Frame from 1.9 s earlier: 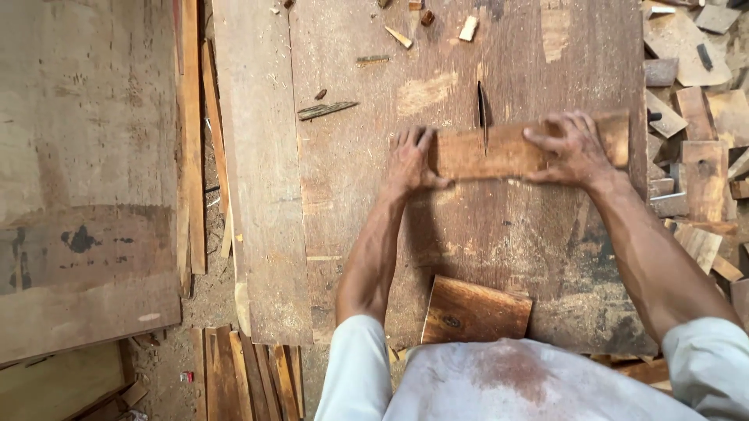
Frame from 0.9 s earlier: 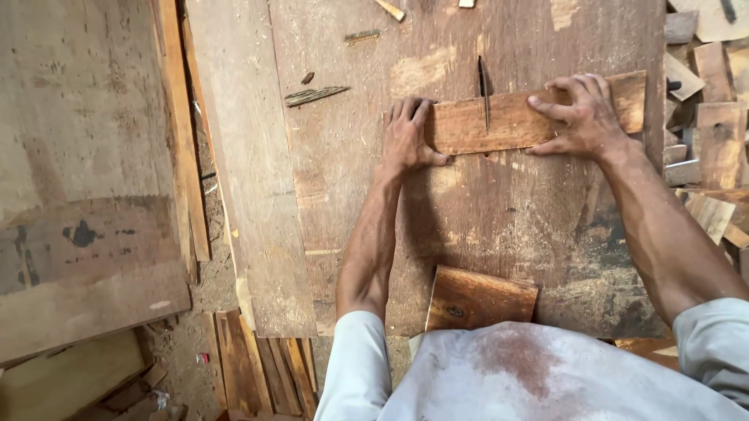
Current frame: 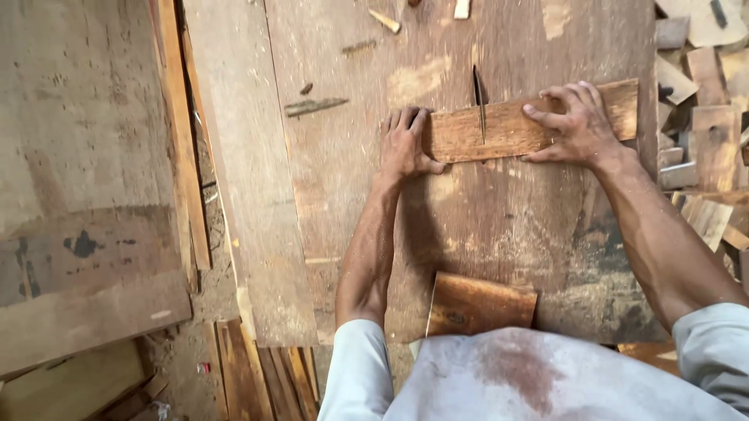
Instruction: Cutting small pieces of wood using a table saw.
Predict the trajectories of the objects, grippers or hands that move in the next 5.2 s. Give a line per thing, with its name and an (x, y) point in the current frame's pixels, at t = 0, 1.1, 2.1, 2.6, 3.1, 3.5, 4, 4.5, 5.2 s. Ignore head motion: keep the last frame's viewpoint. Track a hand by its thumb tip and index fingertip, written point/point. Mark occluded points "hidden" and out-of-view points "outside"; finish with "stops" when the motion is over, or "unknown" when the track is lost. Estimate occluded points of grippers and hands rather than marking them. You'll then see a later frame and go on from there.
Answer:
reddish-brown wooden plank: (527, 126) (510, 240) (518, 236) (502, 215) (501, 186) (500, 172) (503, 160) (500, 151) (499, 148)
short rectangular wooden board: hidden (453, 250) (458, 243) (453, 223) (448, 188) (447, 176) (447, 164) (445, 156) (442, 153)
left hand: (443, 171)/(425, 111) (437, 247)/(401, 228) (427, 238)/(406, 250) (460, 239)/(424, 189) (458, 221)/(434, 159) (454, 208)/(436, 147) (453, 196)/(436, 135) (456, 192)/(433, 128) (456, 191)/(427, 121)
right hand: (533, 170)/(526, 118) (494, 277)/(485, 210) (527, 261)/(521, 200) (512, 244)/(509, 182) (513, 216)/(508, 158) (513, 204)/(508, 148) (513, 193)/(507, 135) (510, 186)/(504, 126) (507, 179)/(501, 118)

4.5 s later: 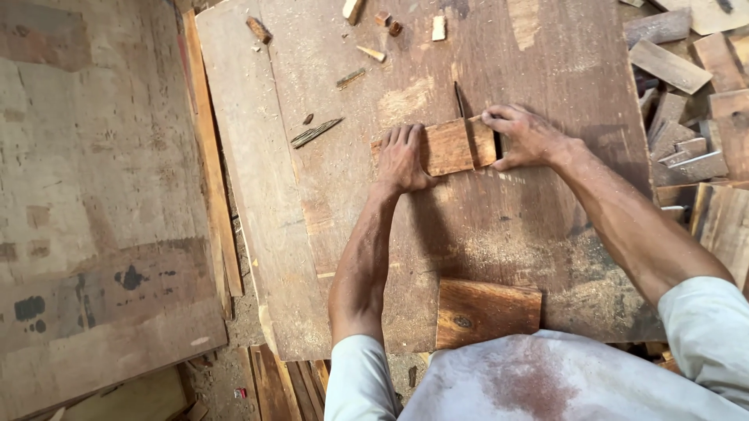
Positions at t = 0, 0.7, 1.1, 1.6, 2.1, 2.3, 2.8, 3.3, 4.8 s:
reddish-brown wooden plank: (482, 140) (481, 138) (506, 170) hidden hidden hidden hidden hidden hidden
short rectangular wooden board: (431, 150) (428, 147) (401, 155) (351, 296) (371, 392) (357, 396) (321, 407) (377, 350) outside
wide wooden board with a knot: (487, 312) (487, 312) (487, 312) (474, 292) (433, 346) (395, 368) (341, 389) hidden hidden
left hand: (444, 183)/(417, 125) (444, 181)/(412, 119) (414, 184)/(374, 150) (375, 306)/(328, 311) (364, 384)/(369, 384) (349, 389)/(356, 391) (325, 393)/(334, 385) (412, 359)/(372, 327) outside
right hand: (497, 173)/(484, 118) (493, 167)/(480, 111) (522, 194)/(498, 145) (525, 297)/(511, 237) (474, 368)/(434, 323) (436, 390)/(398, 346) outside/(344, 375) (484, 362)/(482, 348) outside

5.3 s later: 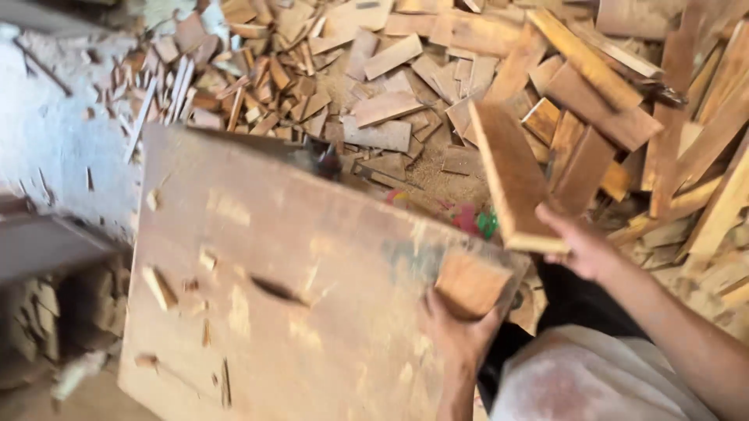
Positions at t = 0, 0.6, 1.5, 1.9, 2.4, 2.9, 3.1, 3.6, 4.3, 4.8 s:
short rectangular wooden board: (472, 282) outside (426, 420) outside (430, 411) (422, 406) (387, 384) (360, 355) (345, 354) (342, 346)
orange-brown wooden plank: (513, 175) (457, 349) (459, 364) (458, 367) (465, 360) (452, 350) (416, 331) (383, 307) (367, 304) (363, 299)
left hand: (495, 301)/(434, 279) outside outside outside outside outside/(396, 394) (415, 394)/(361, 374) (386, 366)/(335, 350) (370, 365)/(322, 351) (370, 356)/(319, 343)
right hand: (543, 208)/(538, 223) outside (464, 407)/(415, 385) (466, 418)/(412, 389) (471, 414)/(418, 381) (480, 363)/(429, 329) (447, 339)/(399, 313) (417, 315)/(369, 290) (398, 309)/(354, 287) (395, 304)/(349, 283)

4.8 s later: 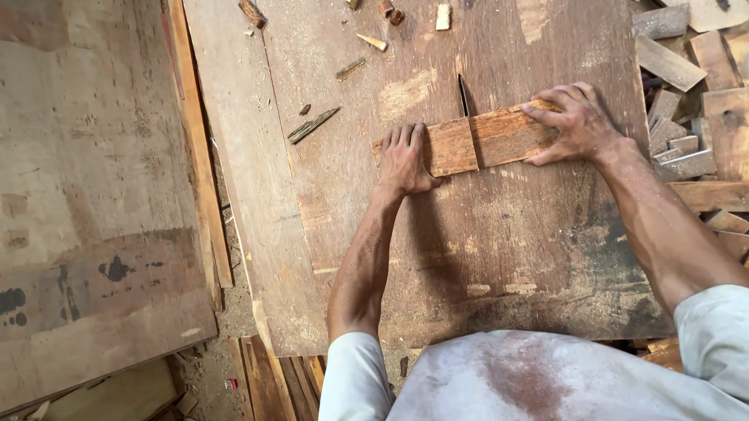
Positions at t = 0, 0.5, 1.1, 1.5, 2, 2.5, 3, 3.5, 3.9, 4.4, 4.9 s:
short rectangular wooden board: (433, 150) (432, 148) (430, 135) (433, 136) (356, 205) (453, 272) (469, 279) (473, 285) (476, 276) (462, 216) (463, 198)
orange-brown wooden plank: (496, 138) (495, 136) (495, 122) (502, 124) (556, 184) (501, 266) (501, 265) (506, 266) (523, 254) (507, 193) (506, 175)
left hand: (443, 183)/(418, 124) (440, 181)/(416, 122) (436, 164)/(411, 109) (446, 164)/(414, 106) (375, 225)/(329, 208) (467, 286)/(424, 269) (462, 280)/(450, 276) (464, 272)/(451, 272) (463, 261)/(456, 262) (448, 200)/(441, 202) (446, 183)/(437, 184)
right hand: (534, 173)/(525, 112) (531, 171)/(523, 110) (525, 150)/(520, 92) (532, 150)/(528, 93) (572, 224)/(560, 198) (469, 326)/(461, 250) (475, 304)/(478, 247) (476, 298)/(478, 248) (536, 288)/(522, 236) (523, 222)/(509, 178) (524, 204)/(508, 160)

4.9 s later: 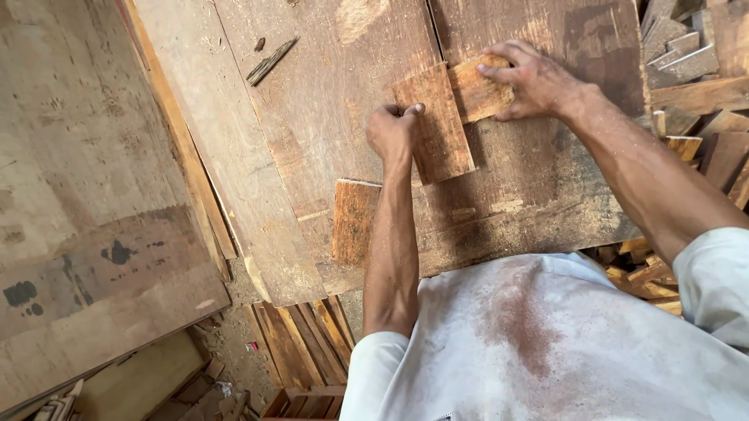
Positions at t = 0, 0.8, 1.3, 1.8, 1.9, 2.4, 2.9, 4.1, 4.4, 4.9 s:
short rectangular wooden board: (434, 123) (398, 138) (351, 262) hidden hidden hidden hidden hidden hidden hidden
orange-brown wooden plank: (476, 89) (455, 84) (445, 92) (439, 96) (439, 97) (437, 79) (431, 67) (566, 134) (570, 128) (570, 128)
short orange wooden board: (355, 222) (355, 222) (370, 255) hidden hidden hidden hidden hidden hidden hidden
small wooden block: hidden hidden hidden hidden hidden hidden hidden (429, 174) (454, 137) (454, 118)
left hand: (415, 109)/(406, 111) (435, 151)/(371, 137) (387, 271)/(324, 261) (375, 231)/(335, 222) (411, 177)/(368, 140) (415, 128)/(400, 88) (413, 118)/(393, 75) (439, 212)/(420, 189) (448, 166)/(438, 155) (444, 151)/(421, 127)
right hand: (499, 119)/(477, 72) (500, 108)/(478, 61) (491, 112)/(471, 63) (490, 116)/(470, 67) (488, 117)/(468, 69) (490, 106)/(470, 61) (484, 93)/(466, 48) (557, 167)/(599, 121) (483, 177)/(481, 128) (483, 146)/(483, 108)

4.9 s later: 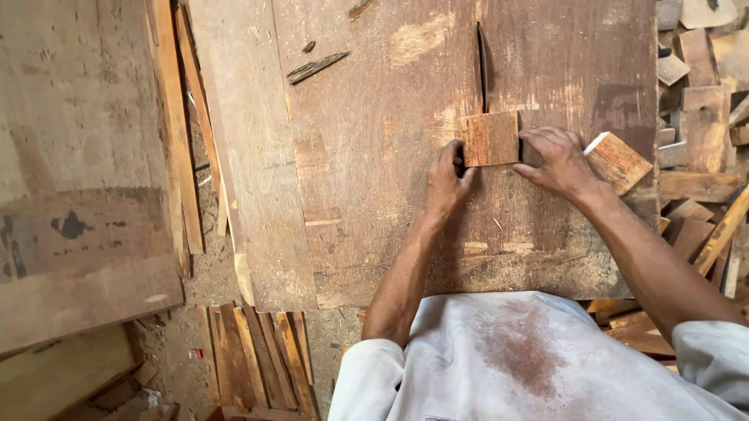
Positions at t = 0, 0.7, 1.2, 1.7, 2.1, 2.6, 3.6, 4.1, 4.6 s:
orange-brown wooden plank: (617, 163) (617, 163) (617, 163) (617, 163) (617, 163) (557, 217) (523, 232) (523, 227) (499, 171)
small wooden block: (490, 139) (491, 135) (487, 106) (465, 72) (467, 209) (483, 235) (486, 230) (485, 227) (494, 258)
small wooden block: hidden hidden hidden (505, 78) (494, 210) (482, 209) hidden hidden (486, 223)
left hand: (473, 169)/(456, 142) (472, 166)/(464, 117) (470, 131)/(463, 75) (479, 103)/(450, 56) (473, 235)/(456, 201) (486, 268)/(473, 228) (492, 265)/(471, 204) (495, 261)/(473, 211) (482, 204)/(464, 174)
right hand: (514, 170)/(519, 135) (521, 163)/(515, 106) (517, 137)/(510, 81) (515, 109)/(516, 49) (518, 235)/(517, 177) (534, 245)/(569, 186) (532, 229)/(517, 221) (530, 225)/(519, 222) (514, 201)/(523, 160)

